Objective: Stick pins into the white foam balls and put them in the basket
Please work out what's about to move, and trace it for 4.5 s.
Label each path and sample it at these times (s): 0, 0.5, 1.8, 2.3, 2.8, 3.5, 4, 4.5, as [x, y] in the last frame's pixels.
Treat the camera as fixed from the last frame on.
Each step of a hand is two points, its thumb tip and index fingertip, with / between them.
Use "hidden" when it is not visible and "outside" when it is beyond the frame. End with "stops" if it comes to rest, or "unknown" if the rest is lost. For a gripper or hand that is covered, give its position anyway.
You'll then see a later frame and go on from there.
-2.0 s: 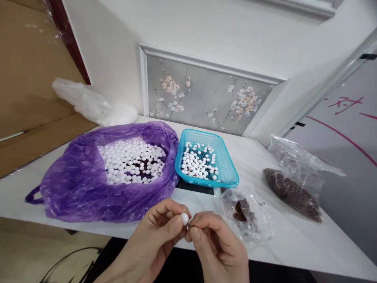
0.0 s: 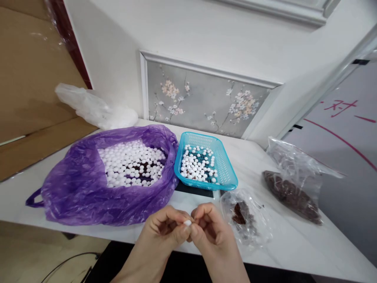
white foam ball: [187, 224] [188, 223] [204, 214] hidden hidden hidden hidden hidden
white foam ball: hidden hidden hidden hidden hidden [170, 171] [192, 205] [195, 216]
small brown pin: [192, 220] hidden [210, 219] hidden hidden hidden hidden hidden
left hand: [194, 224]/[186, 227] [194, 222]/[186, 224] [211, 221]/[210, 214] [195, 160]/[205, 150] [149, 173]/[149, 169] [171, 171]/[170, 167] [192, 206]/[191, 197] [198, 224]/[197, 214]
right hand: [190, 220]/[195, 223] [199, 225]/[195, 219] [245, 219]/[237, 223] [237, 214]/[231, 223] [237, 213]/[230, 217] [250, 209]/[244, 210] [240, 217]/[235, 217] [219, 236]/[215, 237]

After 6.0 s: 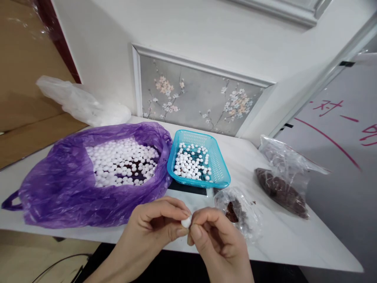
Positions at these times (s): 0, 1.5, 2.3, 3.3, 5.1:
white foam ball: [186, 222] [193, 232] [185, 229] hidden hidden
left hand: [187, 230]/[189, 222] [194, 236]/[199, 232] [189, 236]/[187, 234] [162, 176]/[165, 173] [153, 183]/[154, 175]
right hand: [193, 223]/[194, 229] [199, 224]/[197, 224] [206, 223]/[197, 225] [244, 208]/[233, 209] unknown

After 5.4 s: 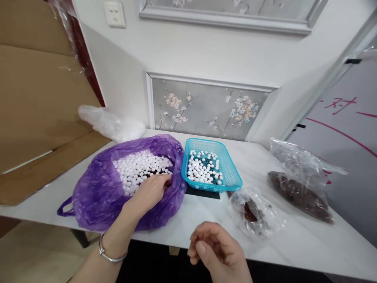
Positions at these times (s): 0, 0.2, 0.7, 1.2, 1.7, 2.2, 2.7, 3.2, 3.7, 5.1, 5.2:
white foam ball: hidden hidden [174, 201] [182, 215] [185, 219] [188, 220] [189, 222] [190, 224] [192, 226] [195, 233] [195, 233]
left hand: [171, 188]/[172, 186] [166, 180]/[172, 183] [173, 201]/[176, 197] [179, 214]/[180, 209] [190, 226]/[186, 216] [191, 225]/[187, 214] [192, 229]/[192, 221] [193, 232]/[192, 221] [195, 232]/[194, 224] [199, 239]/[198, 233] [200, 238]/[199, 236]
right hand: [198, 240]/[196, 236] [198, 238]/[194, 235] [205, 236]/[201, 236] [214, 236]/[212, 239] [206, 229]/[206, 229] [205, 227]/[204, 228] [199, 230]/[200, 232] [200, 229]/[200, 231] [203, 229]/[199, 227] [203, 230]/[200, 230] [202, 230]/[201, 231]

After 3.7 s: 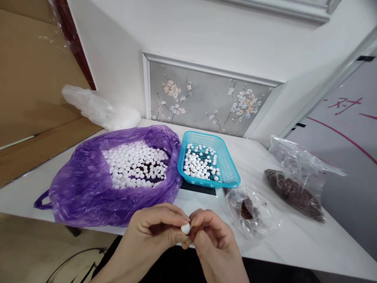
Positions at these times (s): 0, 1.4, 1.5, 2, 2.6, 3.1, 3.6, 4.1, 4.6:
white foam ball: [186, 228] [189, 235] [189, 235] hidden hidden hidden hidden hidden hidden
white foam ball: hidden hidden hidden hidden hidden hidden [181, 193] [190, 220] [188, 215]
left hand: [189, 235]/[188, 226] [193, 242]/[193, 236] [194, 241]/[194, 239] [202, 169]/[210, 162] [161, 177]/[160, 169] [154, 168]/[160, 171] [182, 194]/[181, 188] [193, 226]/[193, 216] [191, 218]/[193, 215]
right hand: [198, 232]/[194, 228] [199, 233]/[195, 231] [197, 232]/[195, 232] [250, 205]/[246, 203] [244, 209]/[240, 217] [253, 202]/[245, 204] [252, 205]/[251, 206] [200, 232]/[198, 233] [201, 231]/[203, 231]

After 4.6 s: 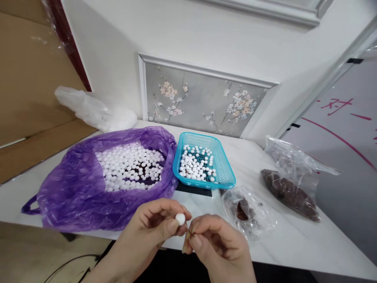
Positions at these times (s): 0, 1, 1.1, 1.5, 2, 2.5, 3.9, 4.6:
white foam ball: [180, 219] [180, 221] [181, 221] [179, 222] [177, 222] [177, 220] [185, 232] hidden
small brown pin: [188, 229] [184, 228] [183, 228] [182, 229] [180, 228] [182, 220] hidden hidden
left hand: [182, 222]/[185, 218] [181, 222]/[181, 219] [181, 223]/[181, 220] [182, 221]/[181, 220] [180, 222]/[177, 220] [178, 222]/[178, 221] [189, 236]/[188, 234] [194, 167]/[198, 158]
right hand: [192, 235]/[195, 235] [187, 229]/[187, 236] [187, 229]/[187, 237] [187, 229]/[187, 235] [185, 227]/[185, 233] [192, 228]/[186, 225] [190, 224]/[191, 229] [241, 209]/[235, 214]

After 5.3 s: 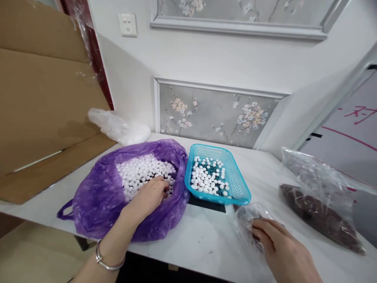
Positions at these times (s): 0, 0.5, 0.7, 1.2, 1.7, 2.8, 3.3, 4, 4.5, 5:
white foam ball: hidden [182, 206] [193, 212] [211, 230] [201, 226] [205, 235] stops
small brown pin: hidden hidden hidden hidden hidden [210, 240] [208, 233] [211, 233] [210, 229] hidden
left hand: [166, 193]/[171, 196] [186, 209]/[183, 204] [197, 216]/[195, 213] [212, 227]/[211, 221] [202, 223]/[202, 223] [208, 229]/[206, 238] [209, 234]/[203, 239] [212, 234]/[207, 242] stops
right hand: [261, 226]/[251, 226] [263, 224]/[260, 221] [258, 228]/[253, 225] [251, 234]/[249, 233] [239, 233]/[230, 238] [216, 237]/[213, 249] [214, 234]/[210, 248] [215, 235]/[214, 237] [211, 229]/[212, 234] [215, 230]/[213, 232]

